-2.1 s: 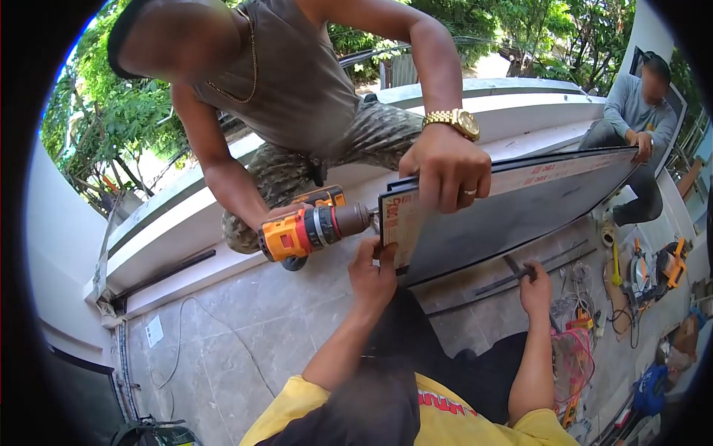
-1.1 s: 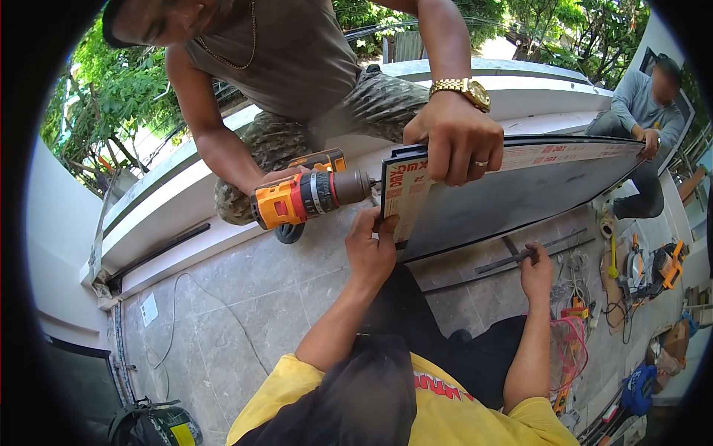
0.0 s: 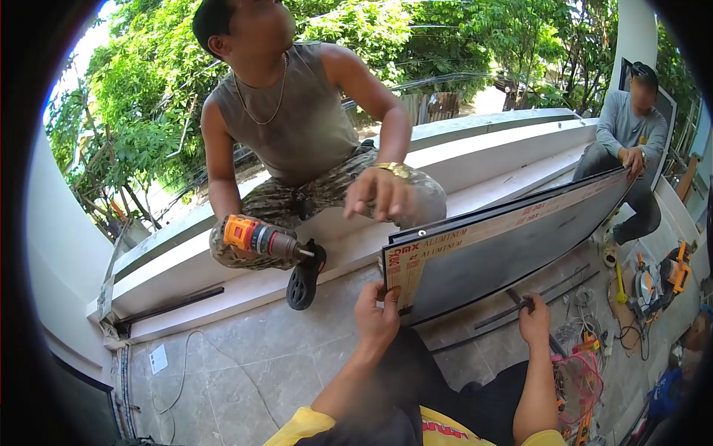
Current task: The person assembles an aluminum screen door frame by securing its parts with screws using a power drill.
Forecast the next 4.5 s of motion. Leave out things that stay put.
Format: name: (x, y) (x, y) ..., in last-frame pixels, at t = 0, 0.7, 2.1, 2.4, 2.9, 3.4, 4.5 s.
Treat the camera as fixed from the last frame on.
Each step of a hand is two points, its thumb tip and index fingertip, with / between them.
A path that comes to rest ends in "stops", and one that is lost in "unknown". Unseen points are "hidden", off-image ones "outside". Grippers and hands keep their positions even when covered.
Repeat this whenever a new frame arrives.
aluminum framed door panel: (513, 248) (563, 243) (498, 215) (492, 184) (502, 186) (493, 178) (434, 229)
black rubber seal strip: (499, 316) (489, 328) (502, 346) (495, 347) (495, 348) (495, 347) (475, 354)
left hand: (396, 289)/(389, 286) (384, 242)/(377, 221) (407, 245)/(396, 229) (410, 248)/(399, 230) (414, 249)/(398, 230) stops
right hand: (527, 308)/(527, 296) (526, 310)/(527, 298) (521, 323)/(525, 315) (513, 324)/(519, 316) (516, 327)/(519, 317) (514, 324)/(517, 316) (501, 336)/(502, 326)

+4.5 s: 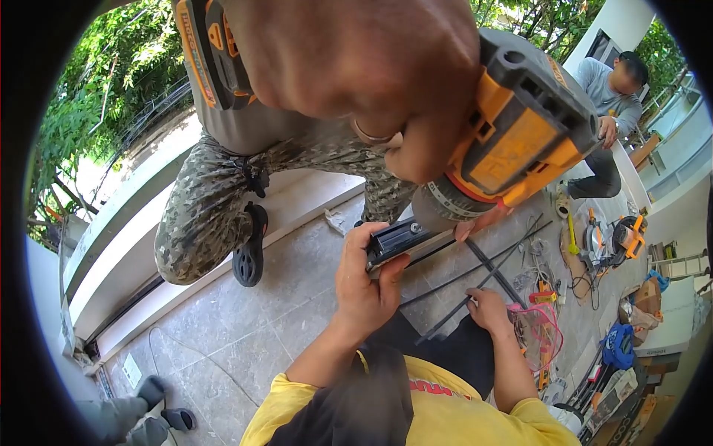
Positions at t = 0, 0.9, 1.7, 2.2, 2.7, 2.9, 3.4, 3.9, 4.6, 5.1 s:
aluminum framed door panel: (440, 240) (524, 191) (518, 184) (408, 238) (521, 199) (521, 209) (520, 216) (516, 210) (514, 217) (513, 215)
left hand: (404, 253)/(382, 226) (321, 241)/(331, 181) (407, 251)/(388, 226) (405, 251)/(386, 227) (405, 249)/(388, 226) (406, 252)/(386, 231) (406, 247)/(385, 226) stops

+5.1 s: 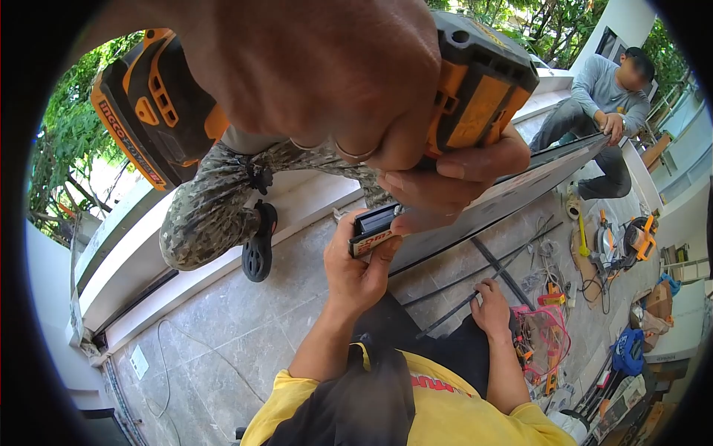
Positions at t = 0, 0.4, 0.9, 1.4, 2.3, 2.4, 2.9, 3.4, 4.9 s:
aluminum framed door panel: (501, 203) (501, 203) (499, 201) (502, 201) (500, 203) (501, 199) (503, 199) (541, 161) (399, 227)

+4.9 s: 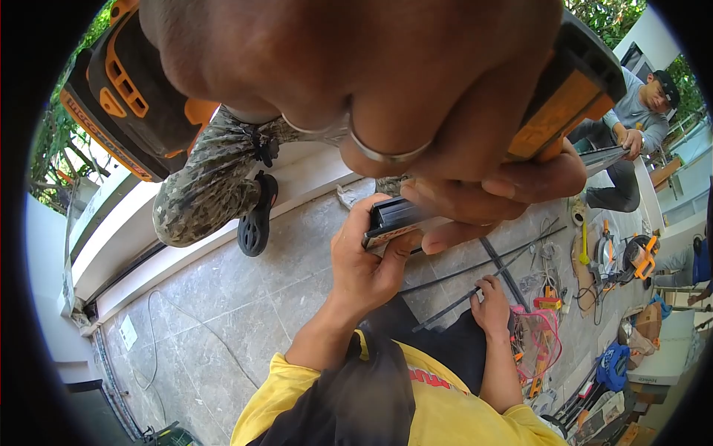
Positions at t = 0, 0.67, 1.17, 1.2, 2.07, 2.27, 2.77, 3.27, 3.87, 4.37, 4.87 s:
aluminum framed door panel: (418, 220) (412, 220) (413, 220) (413, 220) (413, 219) (419, 217) (478, 219) (547, 214) (544, 210) stops
left hand: (417, 232)/(394, 203) (416, 231)/(395, 204) (417, 232)/(394, 203) (417, 232)/(394, 203) (418, 233)/(396, 204) (418, 232)/(396, 203) (413, 231)/(394, 202) (403, 229)/(389, 205) (399, 228)/(386, 202) (390, 228)/(374, 200) (395, 227)/(379, 198)

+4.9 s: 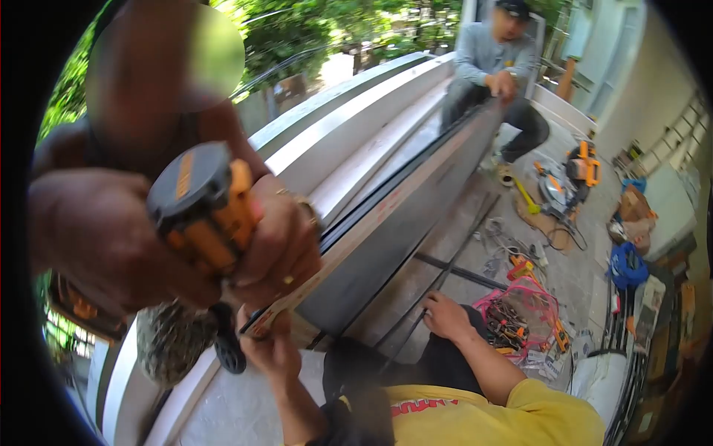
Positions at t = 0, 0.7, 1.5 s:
aluminum framed door panel: (401, 229) (370, 237) (379, 193)
left hand: (281, 312)/(262, 297) (293, 307)/(270, 295) (298, 313)/(274, 301)

